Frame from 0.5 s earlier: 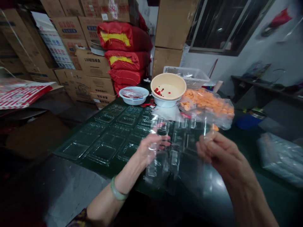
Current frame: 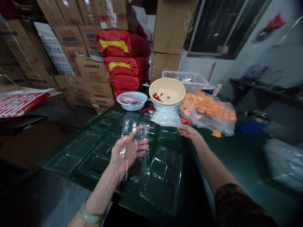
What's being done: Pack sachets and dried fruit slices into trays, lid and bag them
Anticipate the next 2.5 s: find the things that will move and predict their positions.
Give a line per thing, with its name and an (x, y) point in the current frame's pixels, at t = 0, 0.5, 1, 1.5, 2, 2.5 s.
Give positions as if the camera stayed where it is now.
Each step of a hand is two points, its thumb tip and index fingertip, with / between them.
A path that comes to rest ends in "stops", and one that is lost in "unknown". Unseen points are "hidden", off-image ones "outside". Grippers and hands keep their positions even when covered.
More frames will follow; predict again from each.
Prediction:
clear plastic compartment tray: (135, 150) (224, 166) (199, 140) (196, 142) (197, 136) (209, 142)
left hand: (128, 136)/(141, 128) (207, 137)/(194, 128) (183, 199)/(182, 174) (181, 203)/(183, 183) (181, 195)/(184, 180) (258, 208)/(247, 194)
right hand: (179, 123)/(177, 125) (203, 167)/(204, 147) (202, 136)/(202, 135) (198, 141)/(199, 141) (200, 132)/(203, 131) (290, 167)/(296, 168)

